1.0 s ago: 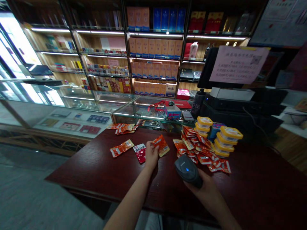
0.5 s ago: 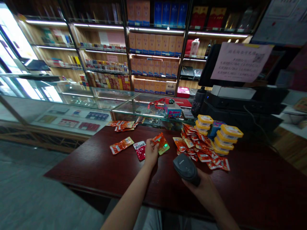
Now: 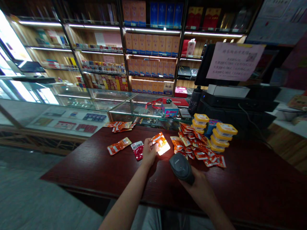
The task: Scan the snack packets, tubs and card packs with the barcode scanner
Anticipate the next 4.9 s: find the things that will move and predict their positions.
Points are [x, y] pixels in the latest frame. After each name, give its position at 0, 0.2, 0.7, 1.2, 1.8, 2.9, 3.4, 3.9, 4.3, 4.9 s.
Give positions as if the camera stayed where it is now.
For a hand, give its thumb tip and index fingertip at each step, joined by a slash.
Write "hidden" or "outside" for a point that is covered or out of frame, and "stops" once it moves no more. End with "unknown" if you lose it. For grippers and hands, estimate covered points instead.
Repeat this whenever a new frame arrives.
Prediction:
handheld barcode scanner: [181, 167] [180, 166] [184, 173] [184, 172] [185, 174] [181, 159] [177, 157] [176, 159] [183, 168] [186, 168]
orange snack packet: [161, 144] [162, 145] [168, 147] [182, 141] [180, 141] [180, 141] [180, 141] [180, 141] [180, 141] hidden
red and white snack packet: [138, 151] [138, 151] [138, 151] [138, 151] [143, 154] [162, 141] [159, 140] [159, 140] [161, 140] [179, 142]
left hand: [159, 144]/[154, 142] [160, 144]/[155, 142] [164, 141]/[161, 143] [174, 142]/[176, 142] [145, 147]/[149, 142] [161, 144]/[159, 143] [159, 144]/[156, 143] [159, 144]/[155, 143] [160, 142]/[157, 142] [175, 143]/[176, 143]
right hand: [181, 177]/[180, 166] [180, 175]/[180, 167] [194, 180]/[189, 170] [195, 179]/[189, 171] [196, 181]/[190, 172] [177, 169]/[178, 160] [168, 164]/[172, 166] [172, 170]/[174, 160] [191, 175]/[187, 164] [192, 174]/[191, 164]

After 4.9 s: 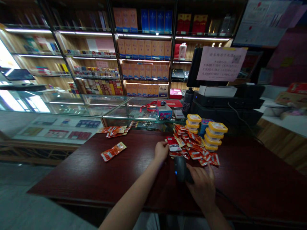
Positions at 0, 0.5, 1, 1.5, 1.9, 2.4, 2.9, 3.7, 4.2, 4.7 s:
handheld barcode scanner: [181, 169] [181, 170] [181, 171] [181, 171] [176, 166] [169, 162] [170, 166] [180, 171] stops
orange snack packet: [114, 151] [114, 151] [116, 151] [139, 147] [153, 147] [153, 146] [154, 145] [170, 143] [173, 142] hidden
left hand: [170, 145]/[171, 145] [156, 144]/[156, 140] [119, 149]/[118, 147] [140, 141]/[138, 142] [156, 151]/[153, 144] [157, 152]/[154, 144] [156, 151]/[154, 145] [170, 143]/[169, 142] [170, 142]/[172, 142] unknown
right hand: [187, 175]/[186, 165] [187, 176]/[186, 166] [187, 177]/[186, 166] [187, 178]/[185, 168] [177, 176]/[177, 165] [165, 171]/[167, 162] [174, 176]/[174, 166] [188, 178]/[185, 168] stops

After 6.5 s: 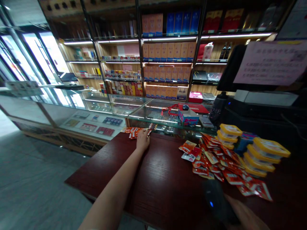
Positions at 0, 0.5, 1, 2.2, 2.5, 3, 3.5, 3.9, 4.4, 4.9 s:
handheld barcode scanner: [217, 201] [217, 200] [217, 200] [213, 198] [214, 196] [209, 190] [210, 191] [214, 197] stops
orange snack packet: hidden hidden hidden [144, 138] [170, 149] [177, 155] [178, 156] [187, 149] [197, 145] [193, 144]
left hand: [149, 136]/[150, 131] [146, 134]/[141, 131] [162, 143]/[156, 139] [144, 139]/[141, 138] [169, 144]/[165, 140] [177, 153]/[174, 150] [177, 153]/[172, 149] [185, 146]/[182, 146] [193, 151]/[192, 147] [177, 148]/[178, 144]

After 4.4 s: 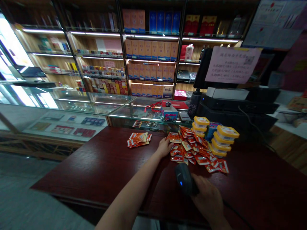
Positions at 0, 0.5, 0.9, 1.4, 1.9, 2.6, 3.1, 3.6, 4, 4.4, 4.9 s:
handheld barcode scanner: [185, 179] [185, 180] [185, 180] [186, 180] [184, 179] [173, 166] [175, 171] [182, 178] stops
orange snack packet: [139, 137] [139, 137] [139, 137] [130, 140] [143, 142] [152, 145] [152, 145] [165, 144] [173, 142] stops
left hand: [172, 144]/[172, 141] [158, 142]/[159, 139] [147, 142]/[143, 138] [130, 143]/[128, 139] [148, 141]/[145, 138] [154, 149]/[152, 147] [154, 147]/[151, 146] [162, 142]/[160, 143] [169, 144]/[170, 144] [166, 145]/[169, 142] [131, 137]/[132, 133]
right hand: [195, 187]/[190, 177] [195, 188]/[190, 177] [195, 188]/[191, 177] [195, 189]/[190, 178] [194, 188]/[188, 177] [169, 174]/[171, 166] [180, 181]/[179, 172] [192, 185]/[187, 176] stops

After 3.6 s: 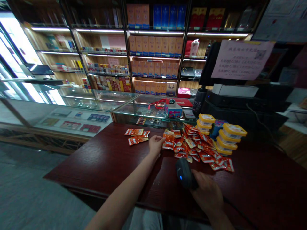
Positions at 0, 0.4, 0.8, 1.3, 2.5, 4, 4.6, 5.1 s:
handheld barcode scanner: [186, 174] [185, 173] [186, 174] [185, 174] [177, 163] [185, 175] stops
orange snack packet: [168, 140] [177, 139] [176, 139] [176, 139] [176, 139] hidden hidden hidden
orange snack packet: [134, 132] [134, 132] [134, 132] [136, 133] [155, 141] [174, 132] [178, 135] [177, 135]
left hand: [166, 138]/[163, 139] [172, 141]/[174, 141] [170, 141]/[173, 138] [134, 133]/[136, 129] [158, 144]/[155, 139] [171, 133]/[170, 133] [174, 136]/[175, 134] [143, 133]/[137, 131]
right hand: [195, 182]/[190, 172] [195, 182]/[190, 172] [195, 182]/[190, 173] [195, 183]/[191, 173] [173, 170]/[174, 161] [194, 180]/[189, 171] stops

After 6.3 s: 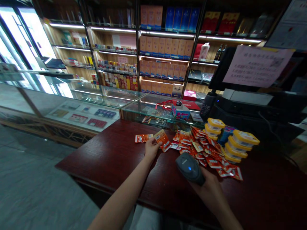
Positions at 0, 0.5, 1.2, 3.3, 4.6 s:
handheld barcode scanner: [190, 168] [183, 163] [193, 176] [191, 171] [190, 175]
orange snack packet: [163, 141] [163, 141] [165, 142] [186, 137] [186, 137]
orange snack packet: [143, 138] [143, 138] [143, 138] [161, 141] [164, 139]
right hand: [190, 178]/[189, 167] [181, 173]/[180, 166] [202, 187]/[197, 176] [194, 181]/[192, 172] [197, 184]/[194, 173]

